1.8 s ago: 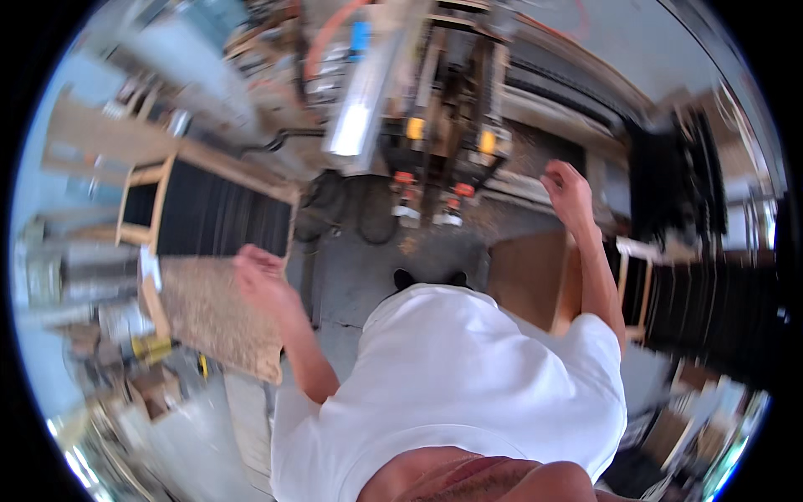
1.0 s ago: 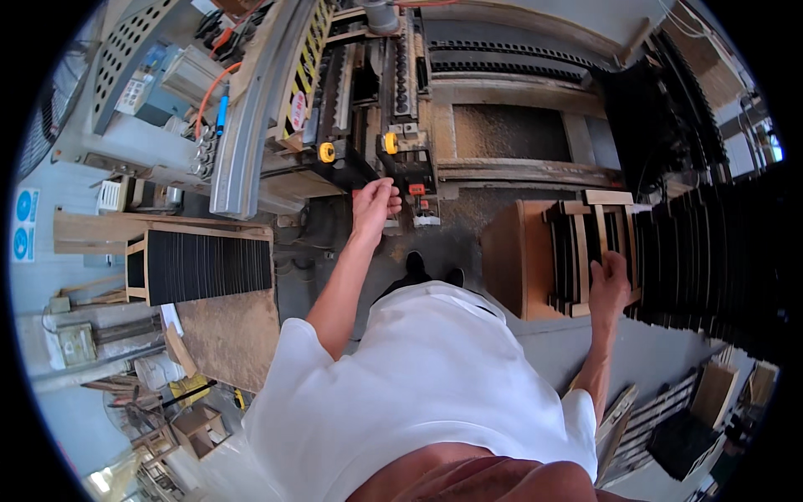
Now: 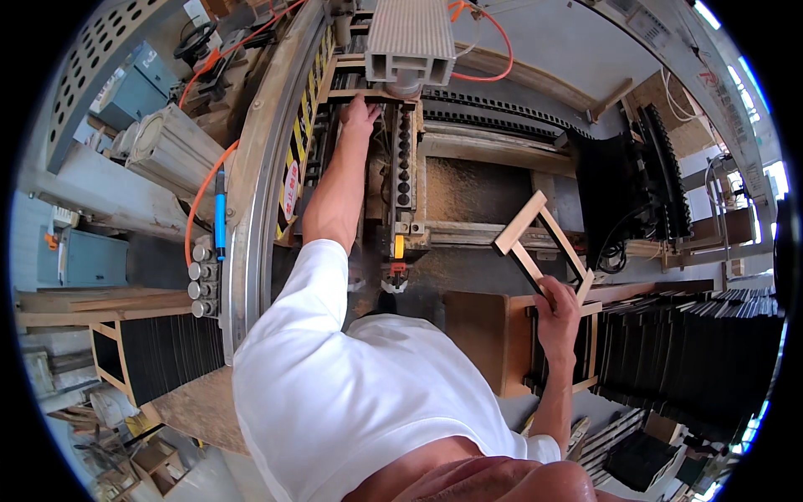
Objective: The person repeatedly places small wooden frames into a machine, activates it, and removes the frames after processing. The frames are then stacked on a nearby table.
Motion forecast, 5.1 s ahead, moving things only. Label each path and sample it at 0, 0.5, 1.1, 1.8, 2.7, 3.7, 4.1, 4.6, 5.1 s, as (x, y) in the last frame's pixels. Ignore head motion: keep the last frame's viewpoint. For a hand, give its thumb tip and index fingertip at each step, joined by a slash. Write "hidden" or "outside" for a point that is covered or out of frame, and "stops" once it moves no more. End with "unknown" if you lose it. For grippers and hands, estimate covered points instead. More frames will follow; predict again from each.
small wooden frame: (361, 78) (358, 146) (378, 195) (344, 295) (336, 304) (344, 304) (337, 313) (294, 340) (158, 408)
small wooden frame: (545, 251) (404, 149) (378, 133) (361, 89) (365, 74) (360, 74) stops
left hand: (359, 90)/(363, 96) (371, 178)/(371, 174) (363, 212)/(365, 202) (327, 325)/(329, 312) (325, 322)/(329, 316) (339, 318)/(341, 314) (336, 328)/(338, 322) (293, 360)/(286, 352) (166, 456)/(161, 442)
right hand: (542, 296)/(545, 280) (420, 178)/(412, 166) (379, 148)/(372, 136) (373, 118)/(361, 110) (364, 91)/(355, 87) (356, 88)/(345, 84) (354, 88)/(350, 86) (360, 85)/(354, 82) (342, 89)/(344, 80)

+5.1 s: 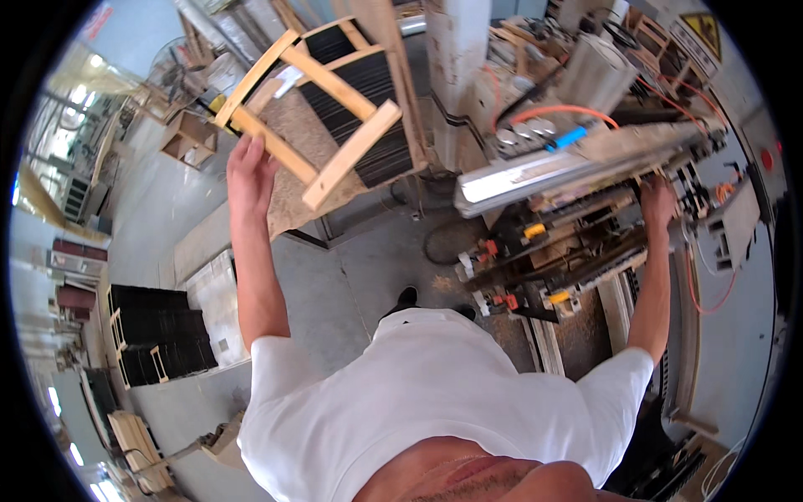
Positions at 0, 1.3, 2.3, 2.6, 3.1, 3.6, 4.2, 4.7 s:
small wooden frame: (307, 115) (336, 41) (328, 46) stops
small wooden frame: (655, 191) (655, 199) (655, 199) (655, 199) (650, 192) (619, 224) (594, 249) (526, 275)
small wooden frame: hidden (501, 489) (508, 493) (539, 499) (601, 426) (645, 262) (633, 222) (644, 206)
left hand: (256, 137)/(266, 128) (342, 65)/(336, 47) (533, 286)/(539, 276) (603, 230)/(600, 227) (640, 189)/(635, 194) (594, 238)/(597, 238) (566, 248)/(570, 241) (478, 279)/(489, 270)
right hand: (645, 183)/(651, 181) (528, 392)/(535, 388) (497, 481)/(506, 484) (520, 492)/(531, 495) (555, 440)/(570, 439) (619, 288)/(625, 279) (617, 234)/(623, 223) (629, 215)/(634, 204)

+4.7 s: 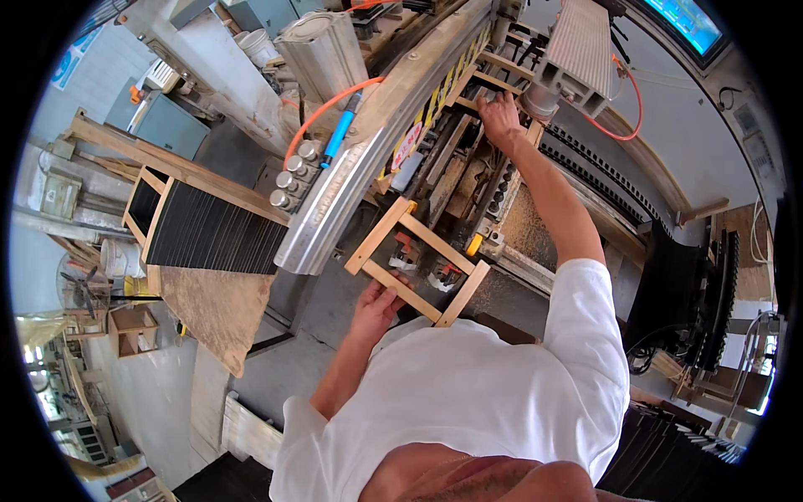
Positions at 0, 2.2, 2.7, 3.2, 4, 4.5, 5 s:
small wooden frame: (418, 264) (398, 268) (402, 273) (394, 286) (389, 288) (383, 299) (361, 303)
small wooden frame: (498, 100) (511, 91) (507, 88) (499, 93) hidden hidden (501, 73)
left hand: (392, 290)/(397, 274) (370, 281)/(371, 276) (380, 284)/(382, 280) (378, 294)/(381, 292) (380, 299)/(378, 295) (373, 311)/(373, 307) (358, 316)/(355, 310)
right hand: (491, 119)/(489, 105) (551, 134)/(553, 116) (545, 131)/(544, 112) (487, 127)/(483, 116) (489, 88)/(491, 87) (491, 85)/(486, 76) (494, 87)/(492, 82)

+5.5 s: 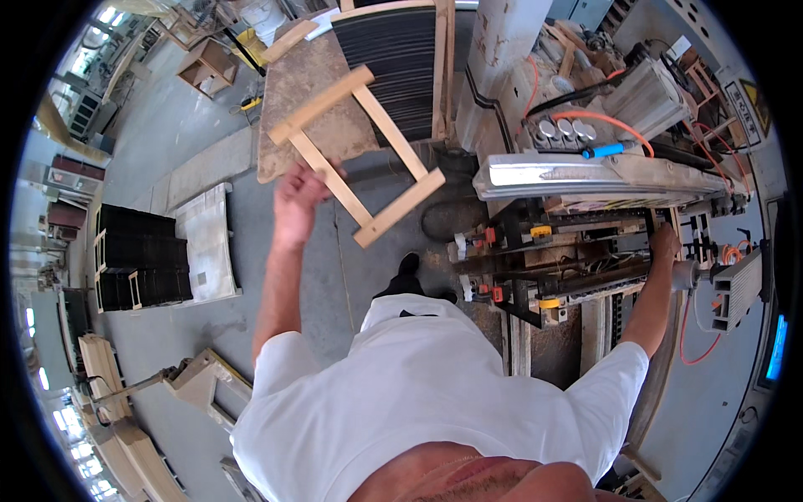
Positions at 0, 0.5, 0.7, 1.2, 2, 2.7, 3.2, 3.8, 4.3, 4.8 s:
small wooden frame: (358, 156) outside outside outside stops
small wooden frame: (665, 232) (662, 242) (662, 242) (662, 242) (662, 242) (662, 242) (653, 240) (618, 245) (609, 247) (523, 271)
small wooden frame: hidden hidden hidden (458, 476) (464, 489) (510, 473) (556, 457) (642, 308) (634, 259) (646, 241)
left hand: (321, 171)/(329, 158) outside outside (387, 115)/(395, 123) (500, 275)/(502, 276) (644, 230)/(635, 238) (651, 222)/(644, 224) (587, 248)/(593, 250) (589, 248)/(592, 248) (485, 256)/(496, 257)
right hand: (660, 234)/(663, 231) (595, 243)/(601, 244) (548, 279)/(554, 277) (517, 350)/(528, 349) (449, 478)/(457, 483) (483, 470)/(491, 475) (520, 448)/(531, 453) (606, 317)/(616, 309) (605, 269)/(616, 262) (630, 253)/(635, 243)

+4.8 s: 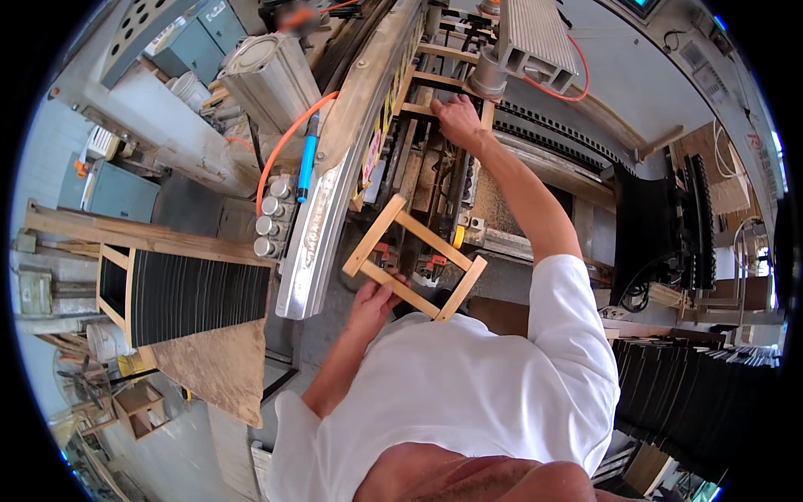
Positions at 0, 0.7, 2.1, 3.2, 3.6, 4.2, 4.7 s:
small wooden frame: (414, 260) (393, 283) (246, 376) (112, 289) stops
small wooden frame: (442, 100) (431, 70) (438, 67) (456, 73) stops
small wooden frame: hidden hidden hidden hidden (597, 386) (604, 375) (607, 327)
left hand: (388, 284)/(394, 272) (376, 315)/(376, 304) (246, 402)/(240, 388) (108, 344)/(104, 334) (367, 314)/(373, 309) (425, 270)/(426, 264) (436, 134)/(436, 134)
right hand: (448, 120)/(441, 110) (436, 82)/(426, 78) (438, 79)/(435, 72) (466, 262)/(467, 253) (560, 326)/(570, 321) (573, 373)/(581, 369) (588, 351)/(596, 345)

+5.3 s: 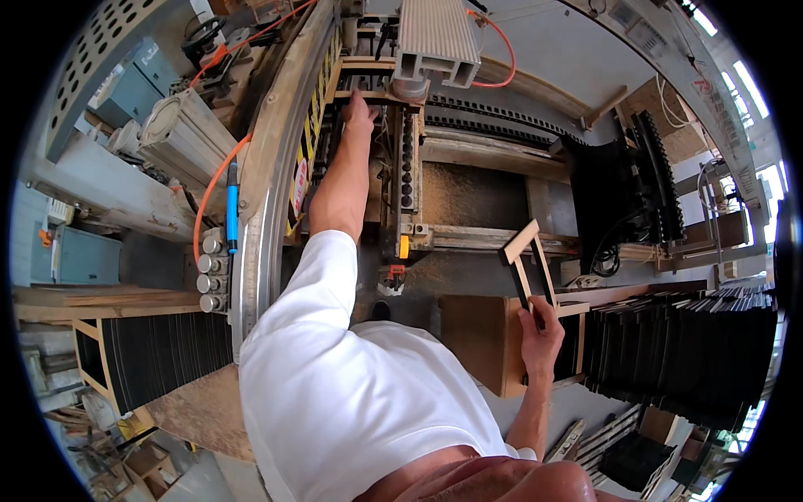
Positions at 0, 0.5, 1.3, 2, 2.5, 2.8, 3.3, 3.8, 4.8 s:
small wooden frame: (374, 82) (369, 145) (369, 256) (322, 335) (328, 319) (334, 327) (322, 346) (261, 431) (89, 334)
small wooden frame: (529, 274) (413, 154) (373, 118) (373, 77) (373, 77) (371, 78) (377, 76) (375, 75) (348, 113)
left hand: (354, 90)/(360, 98) (374, 170)/(377, 164) (353, 282)/(353, 267) (316, 357)/(316, 348) (325, 340)/(324, 333) (331, 340)/(330, 333) (322, 345)/(318, 339) (262, 425)/(252, 415) (82, 356)/(89, 352)
right hand: (525, 312)/(533, 301) (427, 190)/(424, 179) (378, 138)/(373, 128) (379, 93)/(372, 89) (375, 93)/(371, 91) (368, 94)/(361, 88) (377, 91)/(371, 82) (376, 90)/(372, 82) (384, 253)/(382, 239)

